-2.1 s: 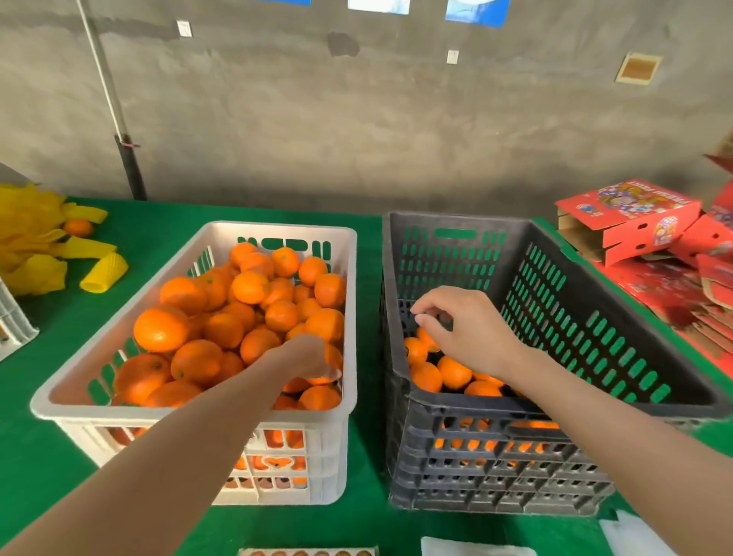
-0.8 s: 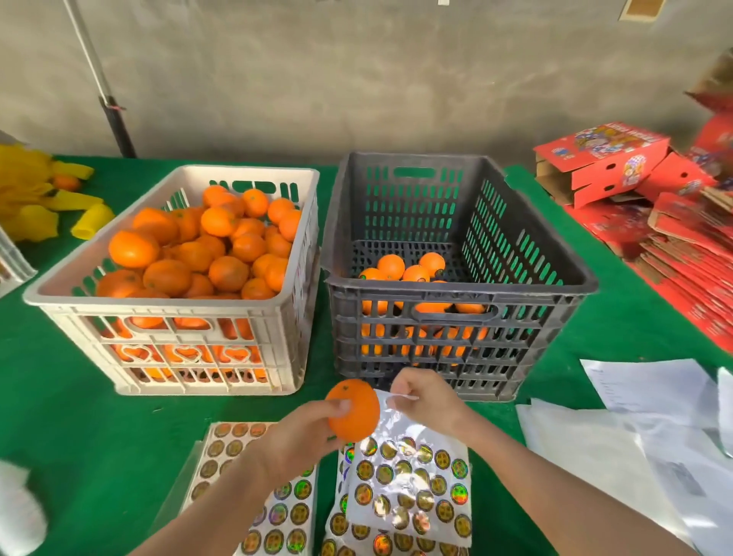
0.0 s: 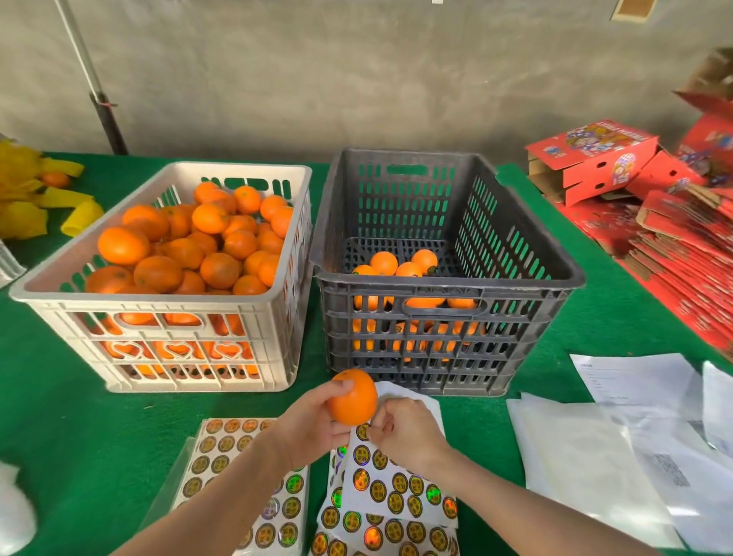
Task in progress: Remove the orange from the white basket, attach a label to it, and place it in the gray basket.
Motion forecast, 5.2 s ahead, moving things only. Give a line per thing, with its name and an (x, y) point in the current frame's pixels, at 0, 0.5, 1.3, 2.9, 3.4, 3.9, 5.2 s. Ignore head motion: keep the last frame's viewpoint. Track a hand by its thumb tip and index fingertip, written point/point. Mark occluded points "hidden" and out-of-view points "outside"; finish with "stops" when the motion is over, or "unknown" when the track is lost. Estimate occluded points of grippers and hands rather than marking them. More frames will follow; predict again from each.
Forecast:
orange: (352, 397) (349, 400) (344, 361) (450, 272) (450, 267) stops
orange: hidden hidden hidden hidden hidden (238, 191) (348, 403)
white sheet of round stickers: (396, 461) (399, 453) (399, 453) (399, 453) (399, 453) (399, 453) (380, 463)
round holographic sticker: hidden (391, 377) (353, 361) hidden hidden hidden hidden
left hand: (358, 388)/(356, 387) (359, 432)/(362, 386) (338, 343)/(356, 333) (346, 224)/(350, 205) unknown
right hand: (370, 424)/(371, 432) (395, 382)/(395, 388) (356, 362)/(362, 368) (443, 258)/(423, 223) (369, 246)/(361, 236) (387, 398)/(383, 386) (379, 437)/(378, 444)

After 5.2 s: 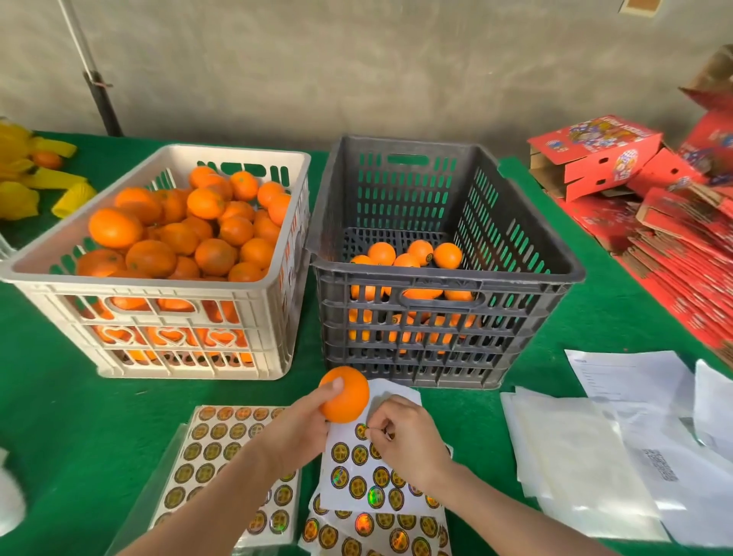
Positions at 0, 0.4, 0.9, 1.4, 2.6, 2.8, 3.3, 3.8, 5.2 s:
orange: (342, 393) (341, 389) (340, 371) (337, 361) (425, 258) (433, 256) stops
orange: hidden hidden hidden hidden hidden hidden (228, 251) (223, 227) (333, 387)
white sheet of round stickers: (372, 453) (383, 451) (383, 451) (383, 451) (383, 451) (383, 451) (383, 451) (383, 452) (348, 444)
round holographic sticker: (362, 431) (385, 382) (357, 377) (347, 373) hidden hidden hidden hidden hidden
left hand: (353, 387)/(363, 389) (361, 433)/(351, 362) (342, 359)/(352, 346) (340, 362)/(349, 336) (345, 209)/(347, 199) (275, 210)/(284, 204) (232, 262)/(222, 229) (245, 242)/(227, 193) (333, 390)/(349, 378)
right hand: (372, 427)/(371, 434) (387, 386)/(392, 394) (358, 370)/(367, 370) (339, 370)/(356, 344) (428, 252)/(405, 221) (375, 183)/(377, 155) (339, 240)/(329, 230) (380, 405)/(383, 397) (362, 413)/(352, 397)

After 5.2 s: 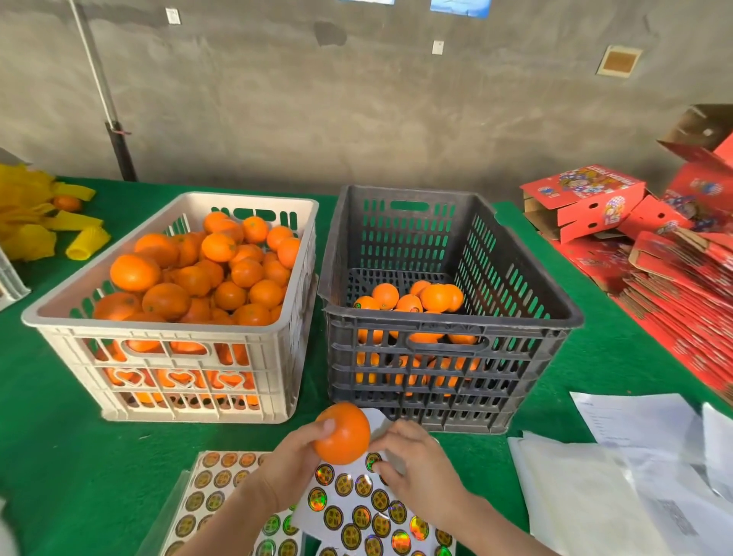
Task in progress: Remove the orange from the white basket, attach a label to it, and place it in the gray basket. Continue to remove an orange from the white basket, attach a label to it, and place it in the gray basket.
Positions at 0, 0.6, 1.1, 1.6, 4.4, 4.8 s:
orange: (341, 432) (352, 431) (356, 372) (351, 351) hidden hidden
white sheet of round stickers: (357, 493) (390, 475) stops
round holographic sticker: hidden (389, 390) (393, 352) (370, 355) hidden hidden
left hand: (343, 436)/(357, 422) (368, 469)/(364, 400) (353, 366)/(367, 344) (355, 377)/(360, 312) unknown
right hand: (370, 460)/(360, 443) (388, 412)/(391, 401) (388, 346)/(391, 356) (375, 350)/(373, 359) (201, 280)/(196, 263) (216, 283)/(212, 261)

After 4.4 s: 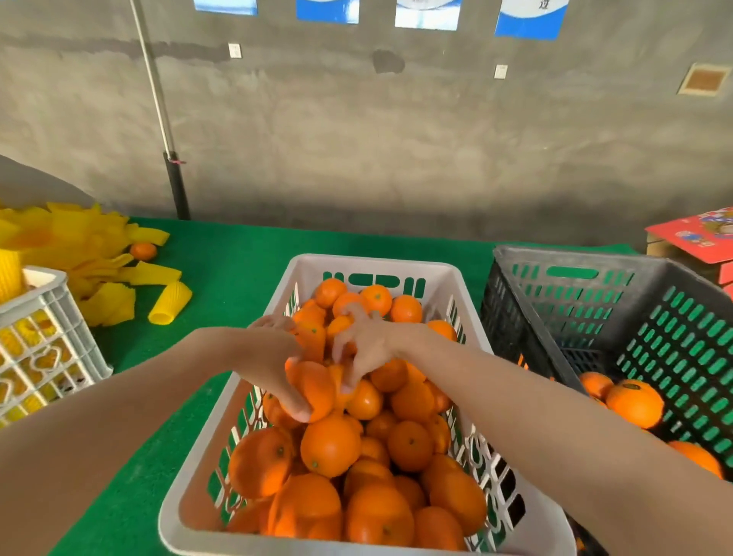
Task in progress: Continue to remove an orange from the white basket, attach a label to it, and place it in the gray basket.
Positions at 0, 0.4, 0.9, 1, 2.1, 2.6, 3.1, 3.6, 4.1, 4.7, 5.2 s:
orange: hidden hidden hidden hidden hidden hidden hidden (460, 404) outside outside outside
right hand: (348, 395)/(330, 363) (374, 405)/(357, 365) (468, 455)/(448, 425) (437, 409)/(427, 399) (404, 359)/(391, 331) (413, 335)/(420, 338) (393, 334)/(391, 314) (422, 360)/(407, 355) outside/(572, 498) outside outside

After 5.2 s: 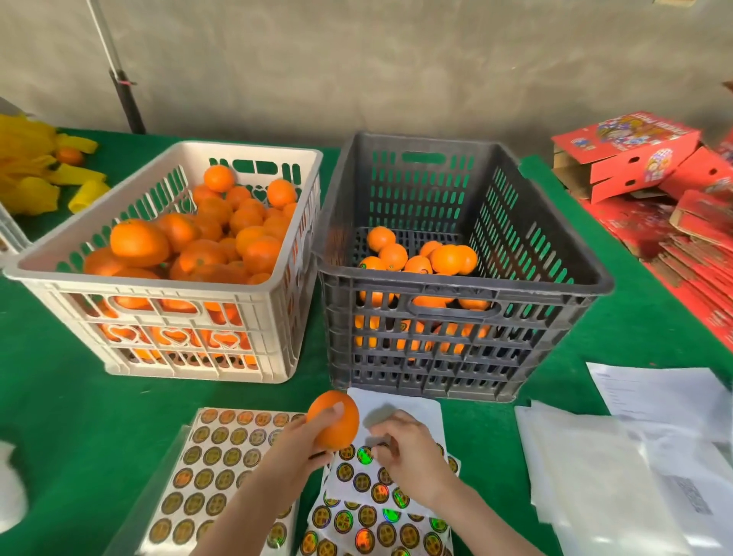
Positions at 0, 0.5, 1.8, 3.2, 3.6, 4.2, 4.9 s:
orange: (332, 420) (335, 414) (338, 393) (443, 274) (452, 278) stops
orange: hidden hidden hidden hidden (248, 237) (246, 210) (331, 414)
round holographic sticker: hidden hidden (361, 409) (435, 275) (465, 278) stops
left hand: (343, 410)/(327, 408) (345, 400)/(333, 406) (350, 365)/(367, 356) (375, 239)/(375, 231) (282, 204)/(290, 184) (269, 217)/(224, 185) (339, 409)/(333, 395)
right hand: (380, 440)/(368, 434) (371, 450)/(365, 446) (368, 398)/(367, 419) (457, 290)/(437, 259) (428, 260)/(425, 228) (377, 383)/(372, 390) (396, 385)/(400, 392)

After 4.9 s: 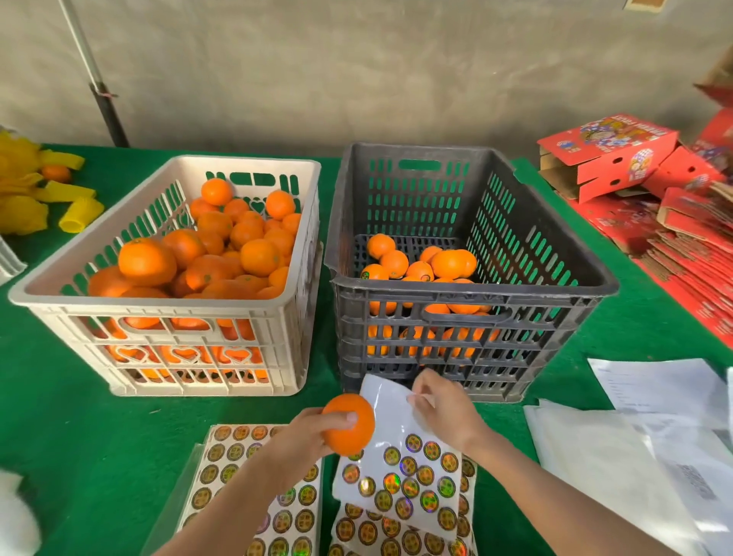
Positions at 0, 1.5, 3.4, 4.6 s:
orange: (347, 424) (353, 378) (428, 265) (428, 265)
orange: hidden hidden (228, 256) (351, 421)
white sheet of round stickers: (401, 459) (379, 437) (379, 437) (406, 475)
left hand: (360, 420)/(347, 405) (359, 367)/(373, 354) (254, 257)/(245, 247) (369, 405)/(369, 401)
right hand: (410, 392)/(415, 398) (361, 392)/(372, 394) (310, 325)/(303, 322) (406, 413)/(400, 402)

